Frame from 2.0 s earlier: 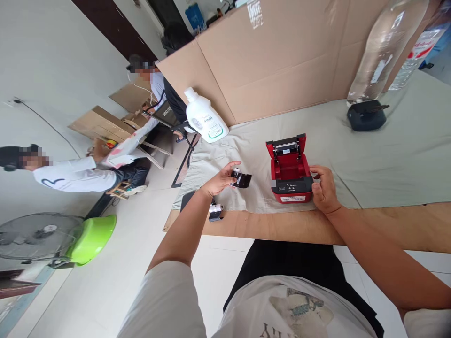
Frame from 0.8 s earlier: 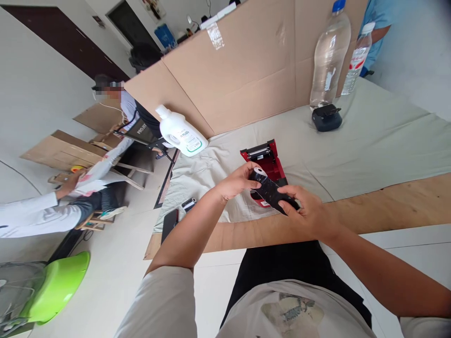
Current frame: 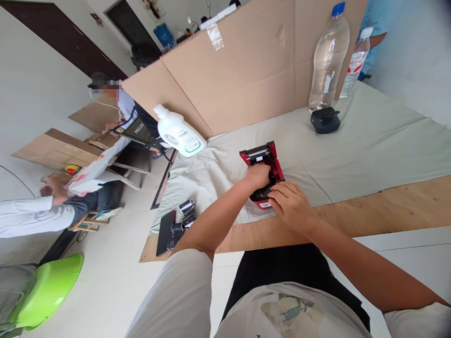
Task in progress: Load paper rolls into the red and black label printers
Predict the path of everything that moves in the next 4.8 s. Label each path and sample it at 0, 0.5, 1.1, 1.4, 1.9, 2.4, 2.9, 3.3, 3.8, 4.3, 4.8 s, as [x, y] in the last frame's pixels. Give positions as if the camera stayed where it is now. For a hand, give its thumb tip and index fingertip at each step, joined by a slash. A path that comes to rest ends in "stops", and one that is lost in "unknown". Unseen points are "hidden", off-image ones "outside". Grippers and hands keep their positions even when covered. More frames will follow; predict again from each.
red label printer: [266, 173] [265, 177] [264, 180] [265, 181] [267, 180] [201, 151] [197, 154] stops
black label printer: [325, 120] [325, 120] [325, 120] [325, 120] [325, 120] [325, 120] [325, 120] [325, 120] [324, 117] [263, 159] [256, 173]
left hand: [268, 181]/[269, 176] [255, 156]/[252, 146] [258, 195]/[258, 181] [248, 191]/[247, 178] [258, 193]/[244, 174] [189, 149]/[191, 148] [189, 157]/[188, 157] [249, 175]/[252, 175] [256, 175]/[257, 176] [244, 172]/[246, 164] [252, 174]/[241, 162]
right hand: [272, 198]/[266, 198] [275, 200]/[267, 202] [265, 198]/[267, 181] [275, 186]/[276, 173] [286, 174]/[278, 169] [267, 188]/[264, 183] [267, 191]/[264, 185] [278, 198]/[274, 190] [311, 130]/[343, 112] [262, 173]/[272, 146] [260, 170]/[264, 160]

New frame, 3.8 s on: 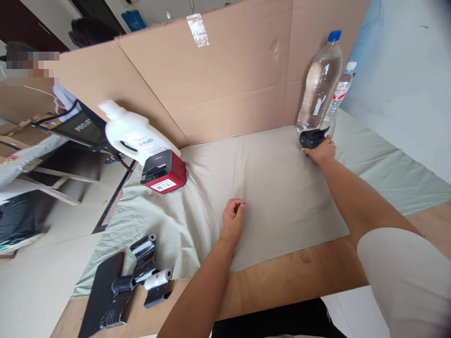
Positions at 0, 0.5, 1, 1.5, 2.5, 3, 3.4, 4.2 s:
black label printer: [313, 139] [253, 184] [244, 202] [248, 204] [250, 206] [254, 209] stops
black paper roll with scratched tail: hidden hidden [249, 220] [251, 219] [253, 221] [253, 211] stops
left hand: [244, 204]/[245, 204] [230, 204]/[232, 189] [241, 206]/[225, 186] [232, 199]/[232, 187] [237, 201]/[236, 187] [241, 207]/[243, 192] [240, 202]/[243, 200] [248, 210]/[253, 205]
right hand: [301, 151]/[331, 136] [252, 202]/[265, 170] [251, 200]/[254, 184] [246, 208]/[255, 184] [254, 202]/[255, 183] [264, 190]/[263, 193] [262, 191]/[266, 199] [261, 193]/[262, 196]

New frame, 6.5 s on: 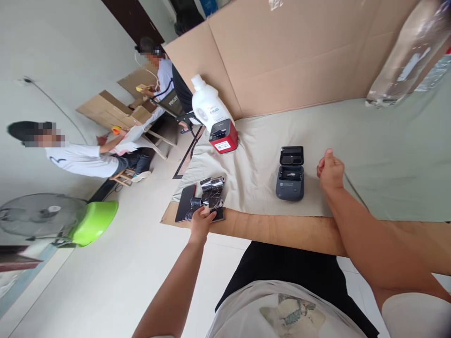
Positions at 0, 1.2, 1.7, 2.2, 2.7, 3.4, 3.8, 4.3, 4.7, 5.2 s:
black label printer: [290, 176] [290, 176] [290, 176] [292, 176] [290, 181] [292, 182] [291, 180] [358, 131] [372, 126] [390, 120]
white paper roll with black tail: [210, 212] [293, 169] [292, 176] [292, 176] hidden hidden hidden hidden hidden hidden
left hand: [216, 210]/[207, 207] [291, 169]/[287, 168] [291, 179]/[287, 177] [292, 190]/[291, 183] [286, 195]/[287, 187] [286, 198]/[288, 184] [286, 199]/[281, 185] [296, 214]/[300, 195] [294, 212]/[300, 195] [284, 201]/[286, 189]
right hand: [332, 148]/[322, 165] [325, 147]/[324, 166] [322, 148]/[320, 165] [321, 150]/[305, 151] [292, 169]/[297, 162] [288, 176]/[296, 165] [284, 176]/[296, 163] [353, 119]/[358, 123] unknown

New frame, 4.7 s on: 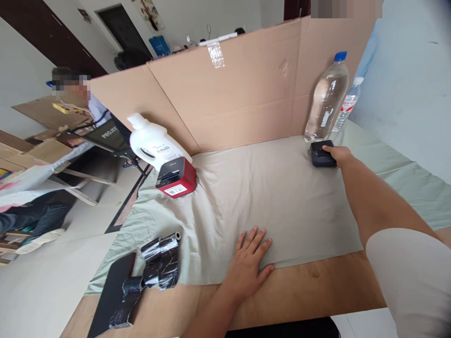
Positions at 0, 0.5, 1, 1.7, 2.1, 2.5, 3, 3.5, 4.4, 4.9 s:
red label printer: [176, 177] [176, 177] [178, 179] [181, 177] [240, 193] [262, 221] [260, 220] [257, 219] [260, 224] [259, 224]
black label printer: [315, 161] [325, 155] stops
black paper roll with white core: hidden hidden hidden hidden hidden hidden hidden [257, 225] [231, 227] [182, 249]
left hand: [270, 266]/[272, 241] [257, 257]/[257, 238] [186, 186]/[170, 173] [190, 178]/[171, 177] [244, 199]/[225, 192] [285, 253]/[262, 238] [240, 233]/[232, 206] [238, 228]/[234, 210] [236, 229]/[237, 211] [187, 246]/[189, 231]

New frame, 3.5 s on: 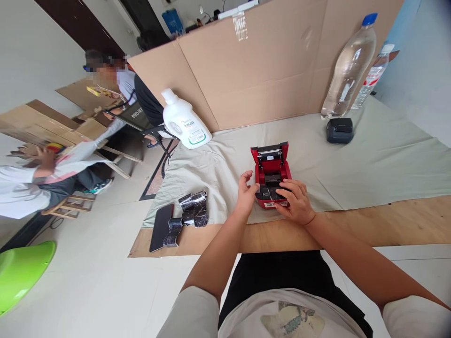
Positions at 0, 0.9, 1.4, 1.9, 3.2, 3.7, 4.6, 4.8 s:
black paper roll with white core: [272, 179] [254, 173] [211, 199] stops
black and white paper roll: [185, 200] [185, 200] [185, 200] [181, 203] [274, 180] hidden hidden hidden
left hand: [256, 183]/[252, 171] [255, 180]/[256, 168] [213, 200]/[213, 191] [185, 206]/[184, 197] [268, 154]/[268, 147] [267, 192]/[269, 180] [262, 191]/[260, 176] [258, 185]/[251, 171]
right hand: [275, 202]/[277, 191] [278, 209]/[289, 180] [276, 205]/[286, 181] [276, 205]/[285, 181] [278, 200]/[278, 191] [274, 202]/[287, 179] [297, 182]/[288, 177] [291, 188]/[283, 175]

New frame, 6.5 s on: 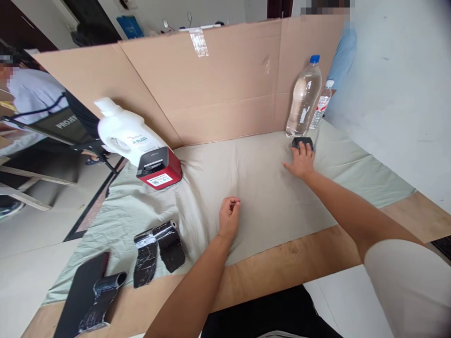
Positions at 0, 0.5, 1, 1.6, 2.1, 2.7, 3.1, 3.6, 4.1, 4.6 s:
black label printer: [302, 145] [287, 150] [237, 206] [247, 206] [246, 206] [247, 218] [247, 215] [249, 213] stops
white paper roll with black tail: hidden hidden hidden hidden hidden [247, 213] [245, 212] [243, 211] [243, 206] [197, 235]
left hand: [237, 203]/[239, 202] [240, 203]/[241, 201] [225, 200]/[229, 190] [233, 199]/[237, 188] [232, 199]/[235, 190] [235, 201]/[235, 206] [250, 215]/[244, 207] [241, 208]/[242, 209] [239, 199]/[240, 200] [188, 227]/[190, 227]
right hand: [281, 164]/[290, 151] [281, 159]/[294, 147] [236, 219]/[245, 191] [240, 210]/[253, 181] [248, 205]/[250, 181] [250, 193]/[254, 201] [250, 194]/[252, 198] stops

